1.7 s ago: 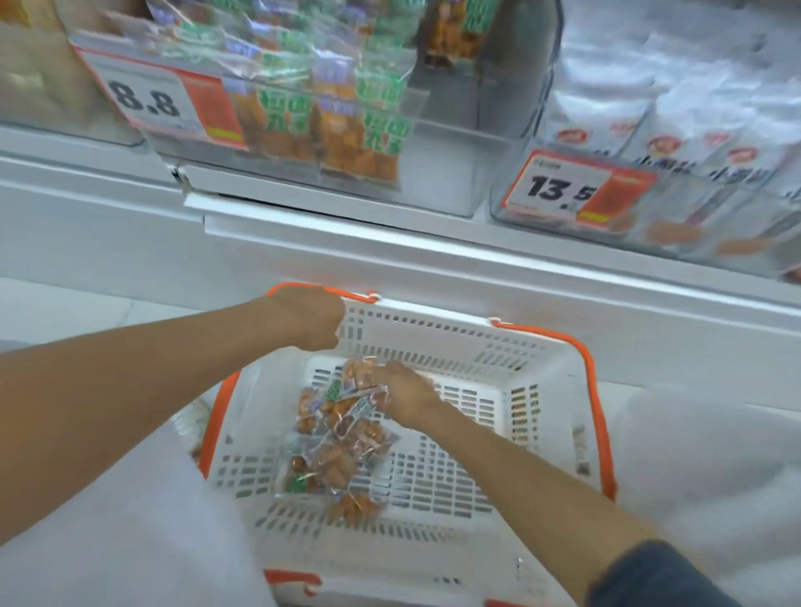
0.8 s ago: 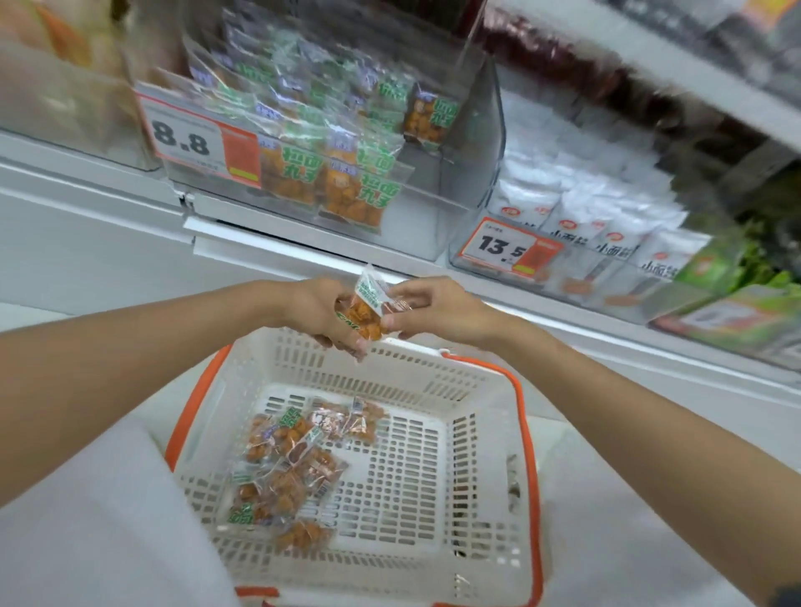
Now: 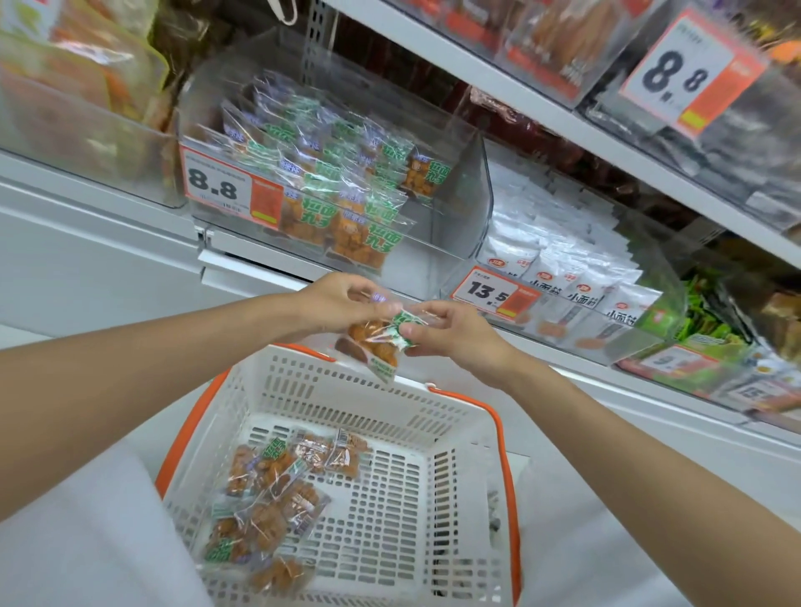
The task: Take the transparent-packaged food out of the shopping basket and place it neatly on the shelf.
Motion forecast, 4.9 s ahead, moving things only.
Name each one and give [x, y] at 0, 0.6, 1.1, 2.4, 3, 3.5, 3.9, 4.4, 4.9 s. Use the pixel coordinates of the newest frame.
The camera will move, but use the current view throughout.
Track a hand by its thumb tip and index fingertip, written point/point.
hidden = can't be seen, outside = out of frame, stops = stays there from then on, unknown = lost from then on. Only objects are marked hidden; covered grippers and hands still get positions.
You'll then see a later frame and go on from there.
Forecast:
clear snack packet with green label: [379, 338] [413, 271] [448, 156] [425, 179] stops
clear snack packet with green label: [347, 454] [347, 454] [347, 454] [347, 454] [351, 453] [341, 504] [377, 424] [392, 325] [470, 201]
left hand: [400, 311]/[394, 309] [416, 204]/[400, 238] [399, 193]/[390, 164] [397, 193]/[399, 198] [332, 386]/[330, 397] [321, 409]/[318, 420] [355, 421]/[374, 380] [368, 323]/[359, 329] [402, 201]/[390, 192]
right hand: [402, 331]/[398, 321] [428, 284]/[428, 269] [457, 159]/[467, 135] [428, 212]/[425, 205] [367, 445]/[367, 444] [371, 520]/[356, 476] [373, 406]/[370, 415] [402, 326]/[398, 337] [478, 204]/[490, 219]

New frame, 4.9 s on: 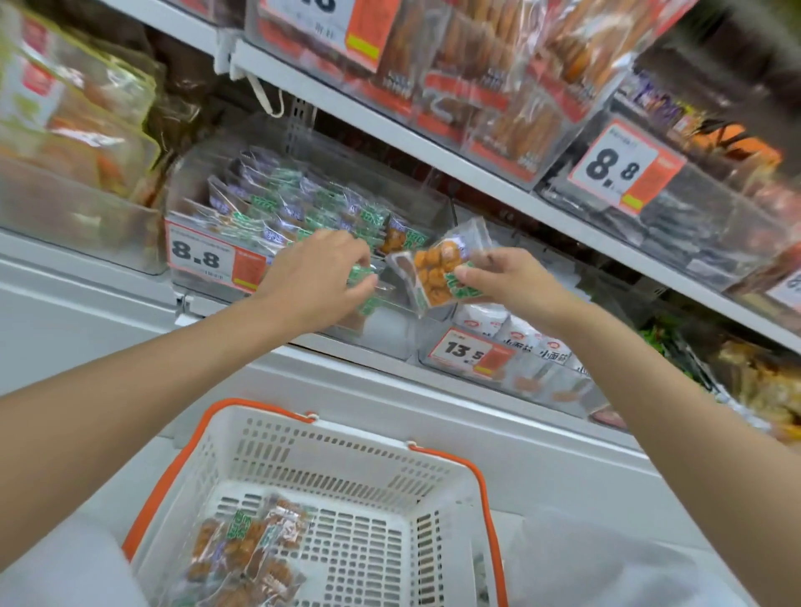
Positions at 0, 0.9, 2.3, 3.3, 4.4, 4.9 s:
clear snack packet with green label: [444, 268] [402, 257] stops
clear snack packet with green label: [242, 538] [242, 538] [242, 538] [286, 525] [401, 385] [408, 336]
left hand: [380, 271]/[370, 261] [367, 262]/[364, 229] [321, 417]/[314, 418] [279, 518]/[279, 512] [402, 356]/[380, 391] [427, 293]/[380, 329]
right hand: [452, 273]/[463, 285] [409, 252]/[421, 247] [353, 464]/[346, 456] [328, 540]/[327, 502] [428, 365]/[423, 408] [421, 298]/[410, 308]

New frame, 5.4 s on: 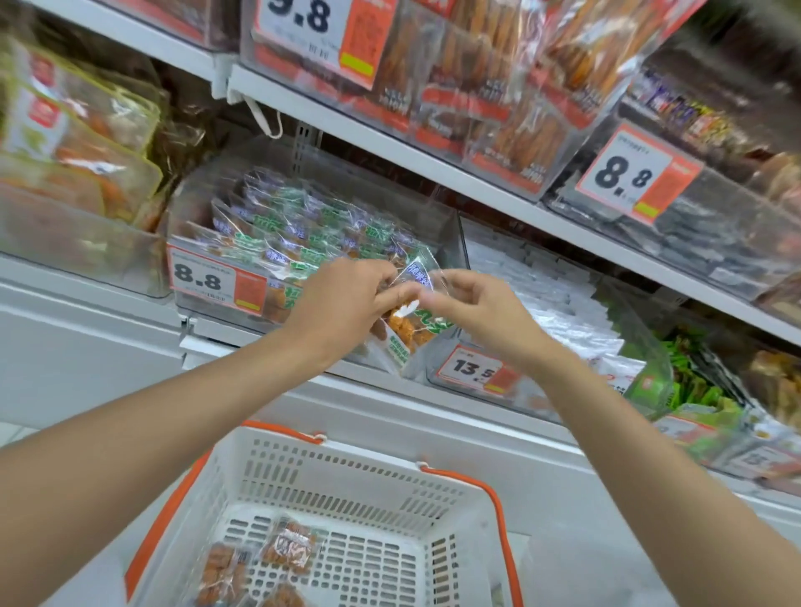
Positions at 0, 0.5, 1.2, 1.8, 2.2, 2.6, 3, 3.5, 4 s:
clear snack packet with green label: [411, 313] [421, 246] [400, 270] [407, 277] stops
clear snack packet with green label: [222, 573] [222, 573] [222, 573] [222, 573] [222, 573] [222, 573] [233, 583] [341, 500] [383, 426]
left hand: [425, 283]/[387, 303] [366, 262]/[351, 248] [365, 263]/[350, 251] [367, 254]/[356, 244] [338, 386]/[326, 391] [273, 538]/[273, 527] [225, 573]/[233, 551] [342, 475]/[323, 487] [382, 377]/[367, 414]
right hand: [416, 296]/[418, 304] [433, 252]/[434, 239] [417, 273]/[421, 264] [421, 255]/[417, 244] [372, 401]/[372, 398] [340, 569]/[335, 557] [338, 599]/[331, 584] [351, 536]/[345, 476] [398, 405]/[394, 420]

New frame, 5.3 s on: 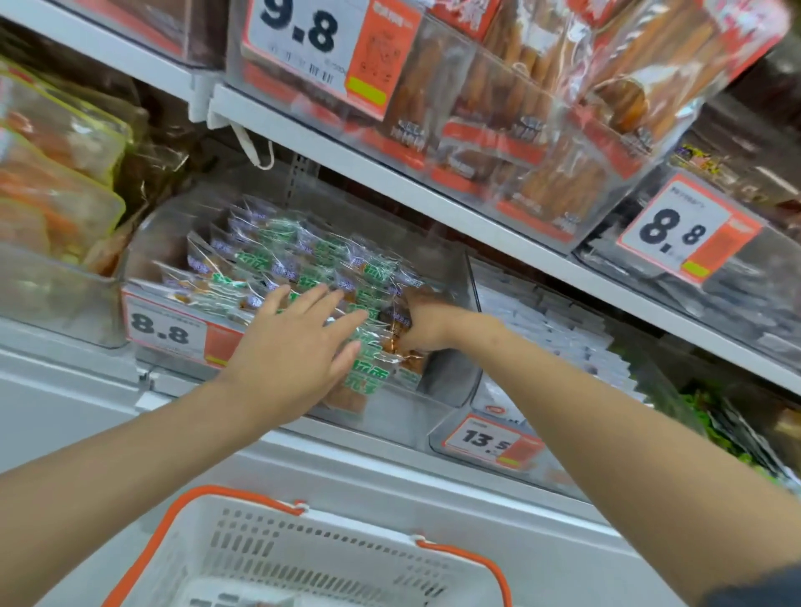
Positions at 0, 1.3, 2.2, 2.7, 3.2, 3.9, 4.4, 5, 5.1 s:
clear snack packet with green label: outside outside outside outside outside [391, 517] [393, 477] [449, 314] [440, 315]
left hand: [349, 344]/[345, 327] [348, 342]/[348, 324] [344, 459]/[338, 460] outside outside [377, 512]/[353, 515] [386, 506]/[383, 471] [372, 385]/[380, 335] [364, 384]/[371, 338]
right hand: [396, 347]/[397, 311] [404, 346]/[409, 285] [396, 447]/[391, 435] outside outside [420, 502]/[434, 539] [409, 506]/[407, 497] [442, 318]/[459, 299] [431, 314]/[451, 304]

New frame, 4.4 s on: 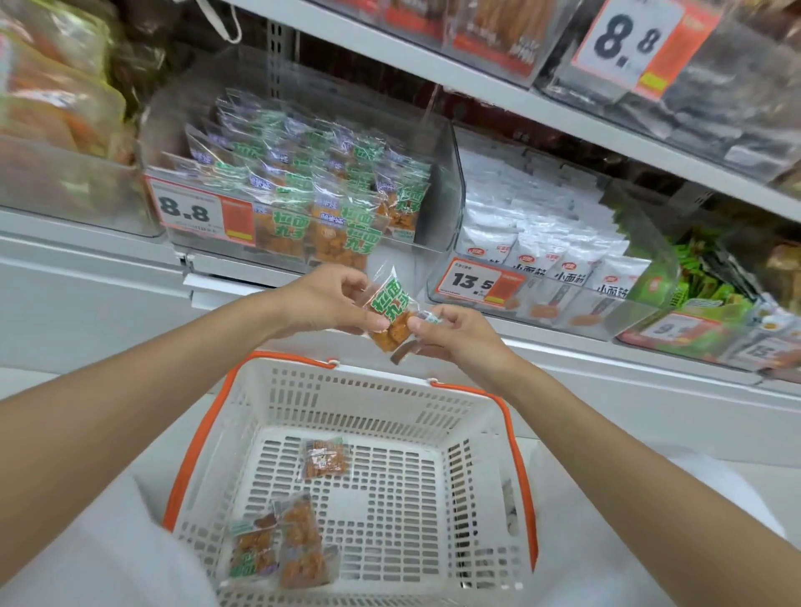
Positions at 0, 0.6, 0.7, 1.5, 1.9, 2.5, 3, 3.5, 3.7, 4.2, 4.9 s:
clear snack packet with green label: [394, 313] [425, 169] [421, 177] [399, 207] [399, 221] [399, 221] [399, 221] [399, 221] [399, 221] [399, 221] hidden
clear snack packet with green label: [325, 458] [325, 458] [325, 458] [325, 458] [325, 458] [325, 458] [334, 470] [372, 361] [389, 310] [425, 186] [399, 221]
left hand: [388, 327]/[385, 308] [364, 237]/[368, 198] [358, 238]/[361, 204] [354, 240]/[359, 204] [349, 239]/[350, 232] [302, 417]/[300, 414] [302, 428]/[301, 424] [354, 358]/[354, 348] [365, 315]/[366, 314] [366, 249]/[358, 199] [365, 248]/[358, 199]
right hand: [408, 328]/[407, 327] [417, 170]/[431, 151] [411, 174]/[429, 163] [400, 226]/[425, 205] [406, 205]/[401, 197] [339, 461]/[333, 439] [336, 484]/[346, 463] [371, 358]/[370, 361] [390, 304]/[397, 305] [421, 174]/[442, 183] [400, 227]/[402, 212]

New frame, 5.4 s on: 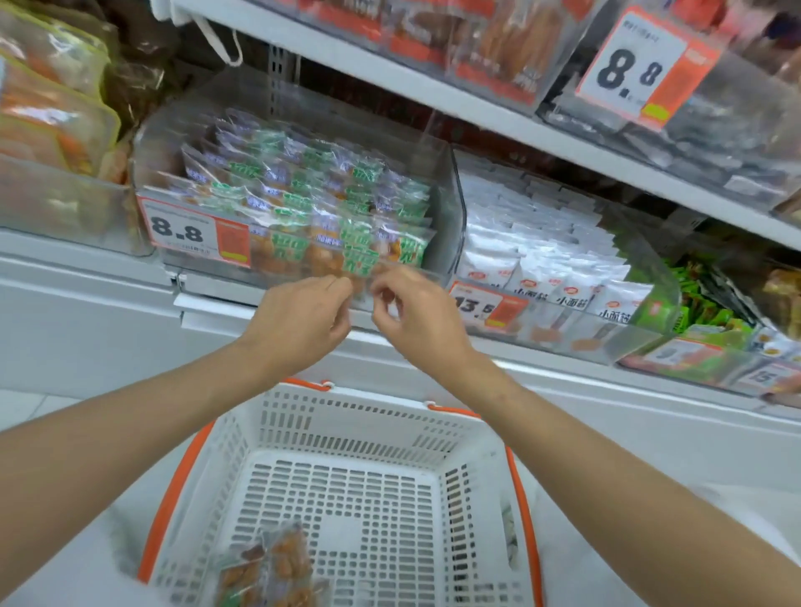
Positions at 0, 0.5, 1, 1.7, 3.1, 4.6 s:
clear snack packet with green label: [300, 596] [300, 596] [300, 585] [365, 351] [377, 285] [399, 263]
left hand: [338, 311]/[336, 313] [277, 467]/[273, 454] [284, 483]/[286, 477] [352, 362]/[352, 364] [377, 276]/[369, 249] [354, 252]/[345, 222]
right hand: [380, 301]/[376, 296] [302, 569]/[305, 546] [302, 598]/[315, 594] [392, 328]/[380, 343] [403, 281]/[411, 254] [398, 258]/[396, 229]

